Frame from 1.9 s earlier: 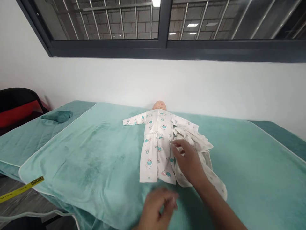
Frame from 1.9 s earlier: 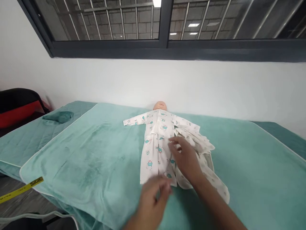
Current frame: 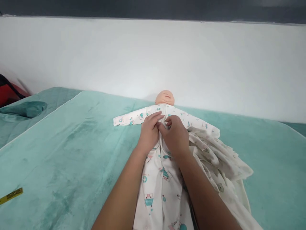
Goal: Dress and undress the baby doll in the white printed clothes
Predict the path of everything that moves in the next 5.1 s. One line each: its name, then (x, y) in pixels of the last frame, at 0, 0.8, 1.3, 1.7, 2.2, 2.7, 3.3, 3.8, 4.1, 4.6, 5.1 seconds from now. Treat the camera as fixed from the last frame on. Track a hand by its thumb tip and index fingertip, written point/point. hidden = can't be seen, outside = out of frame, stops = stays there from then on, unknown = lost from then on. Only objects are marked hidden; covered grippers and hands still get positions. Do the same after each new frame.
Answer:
white printed baby shirt: (164, 121) (166, 123) (167, 123) (167, 123) (166, 124) (165, 125) (163, 121) (164, 123) (166, 122) (169, 119) (173, 120)
left hand: (157, 124)/(166, 118) (165, 121)/(168, 115) (167, 124)/(168, 115) (165, 125)/(168, 116) (162, 124)/(166, 122) (165, 133)/(166, 129) (160, 128)/(164, 129) (166, 136)/(168, 130) (161, 132)/(167, 131) (150, 123)/(151, 119) (131, 120)/(126, 121)
right hand: (162, 124)/(166, 123) (170, 117)/(171, 120) (171, 120)/(173, 123) (168, 120)/(167, 122) (170, 119)/(169, 120) (168, 128)/(171, 133) (166, 133)/(167, 135) (170, 129)/(172, 131) (171, 129)/(172, 130) (178, 127)/(179, 128) (188, 131)/(188, 134)

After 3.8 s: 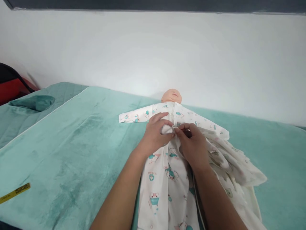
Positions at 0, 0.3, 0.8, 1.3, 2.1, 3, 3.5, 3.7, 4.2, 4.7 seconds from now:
baby doll: (170, 127) (170, 127) (170, 127) (170, 127) (170, 127) (170, 126) (171, 126) (172, 126) (173, 126) (182, 123)
white printed baby shirt: (171, 121) (172, 121) (176, 118) (179, 118) (187, 125) (188, 118) (188, 118) (151, 126) (147, 129) (151, 128)
white cloth garment: (237, 195) (237, 195) (237, 195) (237, 195) (229, 213) (248, 184) stops
crumpled cream baby garment: (238, 161) (238, 161) (238, 161) (238, 161) (296, 198) (264, 168) stops
left hand: (172, 135)/(174, 129) (166, 131)/(173, 130) (156, 121)/(157, 117) (136, 118)/(131, 118) (134, 138)/(139, 125) (154, 111)/(153, 107) (153, 112)/(153, 109) (147, 110)/(148, 111) (145, 109)/(145, 112) (142, 108)/(144, 106)
right hand: (176, 129)/(178, 131) (177, 128)/(178, 129) (185, 126)/(186, 128) (195, 132)/(195, 135) (235, 196)/(222, 177) (164, 112)/(161, 108) (158, 111)/(159, 108) (161, 113)/(160, 106) (150, 115)/(149, 113) (160, 109)/(161, 106)

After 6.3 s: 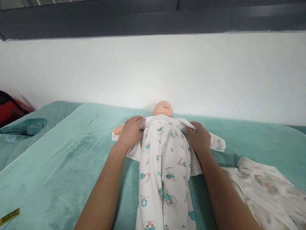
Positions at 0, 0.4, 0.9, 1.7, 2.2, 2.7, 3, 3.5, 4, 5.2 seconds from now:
baby doll: (164, 135) (162, 136) (157, 133) stops
white printed baby shirt: (190, 144) (192, 147) (193, 149) (188, 157) stops
white printed baby pants: (164, 176) (164, 176) (164, 176) (164, 176) (158, 185) (158, 195) (158, 200) (159, 212) (157, 217) outside
left hand: (137, 129)/(146, 122) (181, 132)/(179, 129) (176, 126)/(178, 122) (156, 127)/(157, 123) (150, 141)/(144, 130) (148, 136)/(141, 141) (145, 136)/(139, 142) (145, 161)/(138, 159) (144, 187)/(137, 171) outside/(150, 214)
right hand: (190, 130)/(189, 125) (193, 130)/(191, 125) (202, 131)/(202, 125) (193, 126)/(191, 122) (166, 133)/(170, 132) (172, 131)/(181, 138) (165, 138)/(176, 144) (170, 159)/(177, 162) (164, 187)/(173, 169) outside/(188, 210)

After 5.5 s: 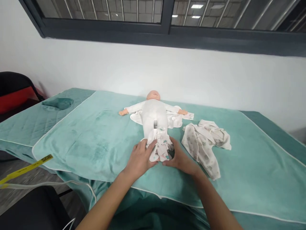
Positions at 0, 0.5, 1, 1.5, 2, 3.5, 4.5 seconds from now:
baby doll: (154, 112) (154, 112) (154, 112) (154, 112) (154, 112) (157, 114) (117, 105)
white printed baby pants: (160, 146) (162, 164) (150, 190) (117, 140) (125, 144) (123, 137) (123, 137)
left hand: (155, 162)/(157, 141) (152, 169)/(158, 155) unknown
right hand: (163, 163)/(168, 138) (170, 167)/(173, 165) (162, 176)/(174, 175) (134, 148)/(140, 143) (135, 117)/(139, 121) (151, 94)/(155, 99) (128, 93)/(132, 97)

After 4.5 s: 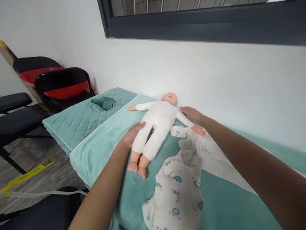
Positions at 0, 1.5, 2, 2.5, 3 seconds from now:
baby doll: (160, 119) (188, 155) stops
white printed baby shirt: (210, 153) hidden hidden outside outside
white printed baby pants: (176, 192) hidden hidden hidden outside

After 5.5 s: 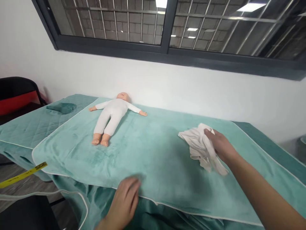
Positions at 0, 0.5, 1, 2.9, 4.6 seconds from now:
white cloth garment: (200, 147) (152, 147) (138, 159) (158, 161) (157, 156)
left hand: (135, 193)/(142, 182) (136, 134)/(149, 133) (126, 139)/(125, 133) (138, 140)/(136, 137) (136, 132)/(137, 134)
right hand: (202, 129)/(199, 132) (151, 165)/(154, 168) (146, 172)/(155, 166) unknown

